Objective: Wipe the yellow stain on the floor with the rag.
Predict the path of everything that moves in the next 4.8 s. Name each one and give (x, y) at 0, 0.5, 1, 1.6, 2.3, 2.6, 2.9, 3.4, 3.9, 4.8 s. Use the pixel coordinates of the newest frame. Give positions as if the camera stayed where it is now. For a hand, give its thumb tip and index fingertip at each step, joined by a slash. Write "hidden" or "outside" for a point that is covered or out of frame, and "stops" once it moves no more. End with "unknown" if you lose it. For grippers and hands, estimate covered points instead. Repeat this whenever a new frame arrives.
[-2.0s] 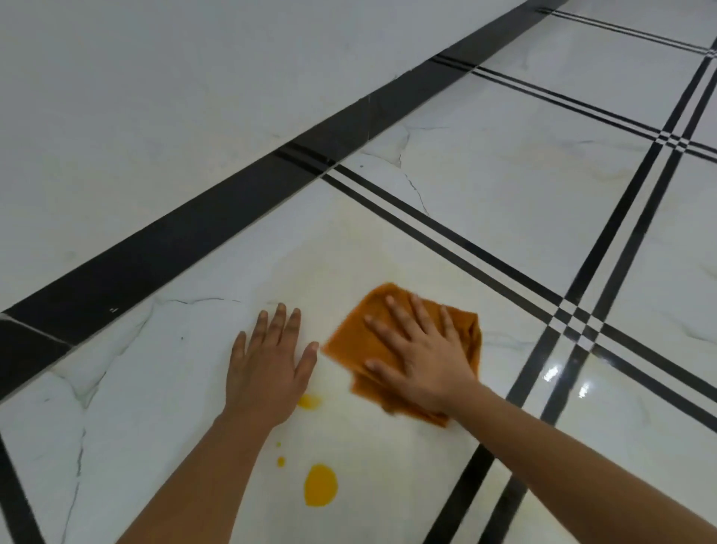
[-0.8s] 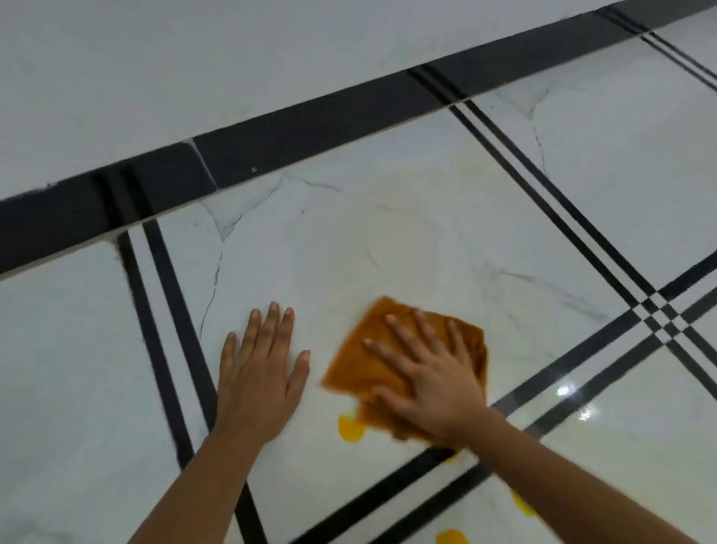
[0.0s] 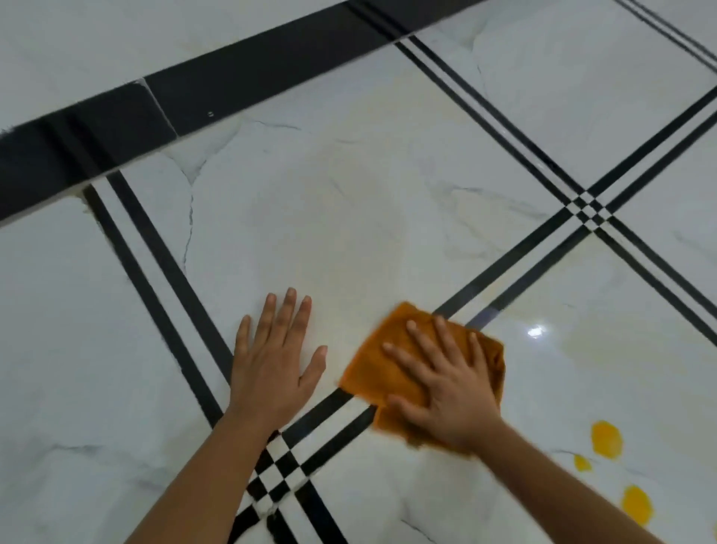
orange rag: (426, 377) (516, 334) (532, 389) (528, 345) (652, 472) (689, 519) (689, 491) (707, 506) outside (558, 363)
left hand: (320, 343)/(302, 299) (400, 367)/(387, 317) (519, 372)/(494, 315) (594, 363)/(576, 307) (716, 540)/outside outside (622, 448)/(602, 394) (534, 455)/(525, 401) (597, 487)/(587, 430) (480, 362)/(463, 319)
right hand: (392, 388)/(391, 333) (477, 327)/(488, 285) (571, 375)/(566, 336) (715, 451)/(716, 421) outside outside (662, 483)/(685, 432) (674, 482)/(692, 446) (689, 499)/(716, 463) (533, 365)/(542, 320)

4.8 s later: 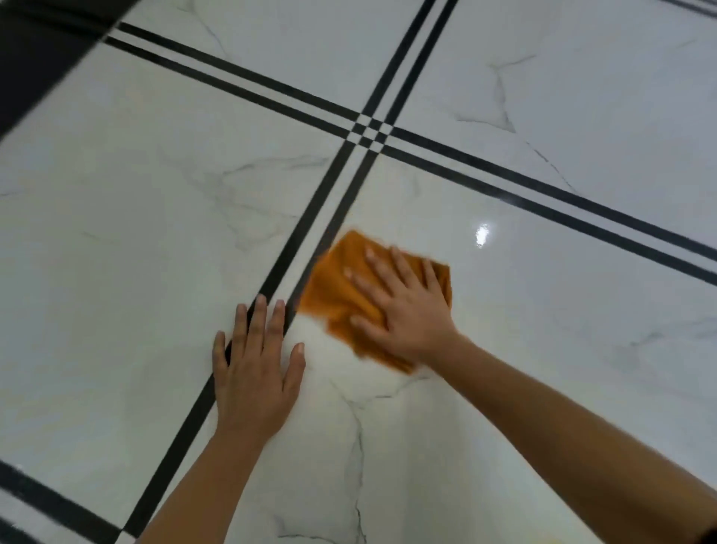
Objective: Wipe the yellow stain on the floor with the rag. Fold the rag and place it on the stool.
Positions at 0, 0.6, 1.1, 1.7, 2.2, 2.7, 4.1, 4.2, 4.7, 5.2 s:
orange rag: (378, 299) (435, 247) (497, 254) (571, 332) (508, 182) (627, 344) hidden hidden hidden hidden
left hand: (297, 342)/(277, 305) (303, 284)/(285, 250) (381, 295)/(365, 255) (440, 257)/(419, 221) (446, 209)/(430, 176) (516, 326)/(521, 291) unknown
right hand: (354, 314)/(350, 267) (411, 245)/(426, 204) (461, 258)/(483, 219) (547, 345)/(540, 300) (484, 186)/(493, 154) (604, 330)/(637, 309) unknown

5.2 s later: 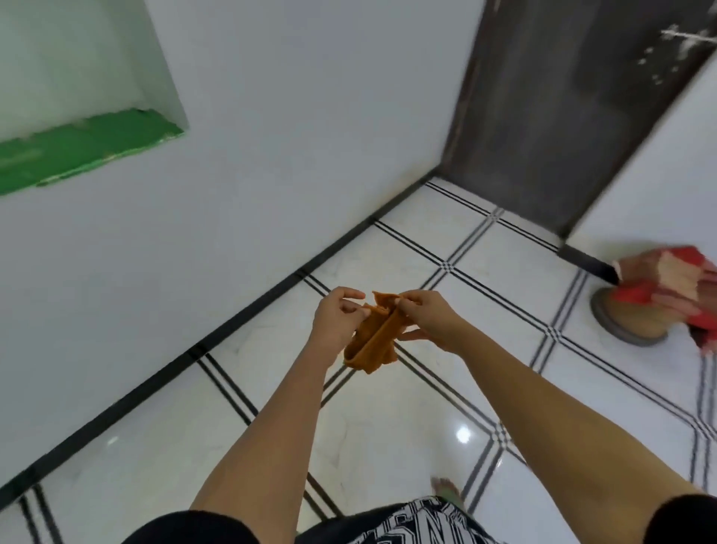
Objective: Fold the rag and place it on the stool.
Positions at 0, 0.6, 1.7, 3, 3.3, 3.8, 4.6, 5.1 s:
orange rag: (376, 333) (378, 331) (359, 375) (363, 389) (364, 390) (376, 379) (322, 354) (303, 386)
left hand: (368, 311)/(364, 296) (329, 314)/(320, 299) (294, 339)/(299, 345) (310, 331)/(300, 322) (310, 327)/(300, 330) (299, 327)/(297, 319) (182, 325)/(186, 310) (274, 393)/(224, 375)
right hand: (396, 299)/(389, 309) (377, 272)/(364, 268) (339, 318)/(334, 312) (321, 324)/(314, 323) (320, 330)/(308, 322) (307, 332)/(310, 326) (329, 289)/(323, 280) (330, 363)/(282, 322)

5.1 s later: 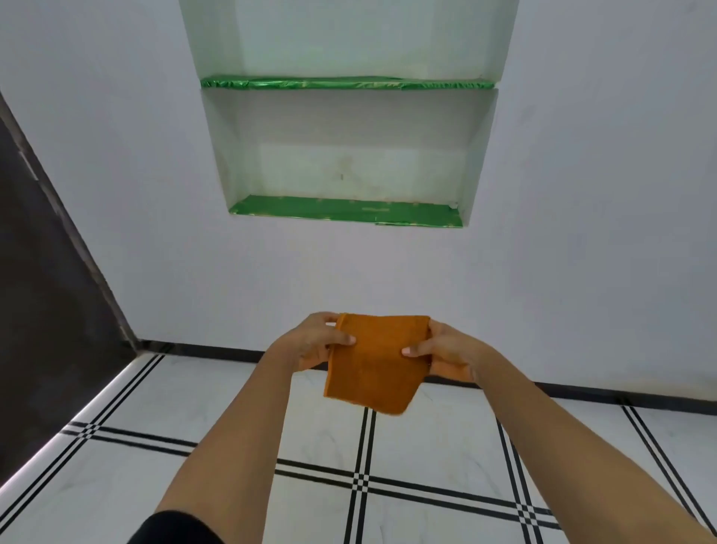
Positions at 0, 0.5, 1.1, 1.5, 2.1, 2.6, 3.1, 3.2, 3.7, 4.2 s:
orange rag: (376, 361) (386, 345) (383, 314) (389, 331) (374, 337) (454, 379) outside outside hidden hidden
left hand: (360, 341)/(353, 323) (367, 313)/(362, 296) (361, 257)/(358, 266) (365, 321)/(357, 293) (356, 303)/(356, 301) (424, 329)/(416, 318) outside outside outside unknown
right hand: (396, 357)/(398, 328) (405, 307)/(406, 287) (409, 269)/(402, 276) (402, 299)/(413, 288) (383, 325)/(389, 312) (447, 352)/(453, 353) outside outside unknown

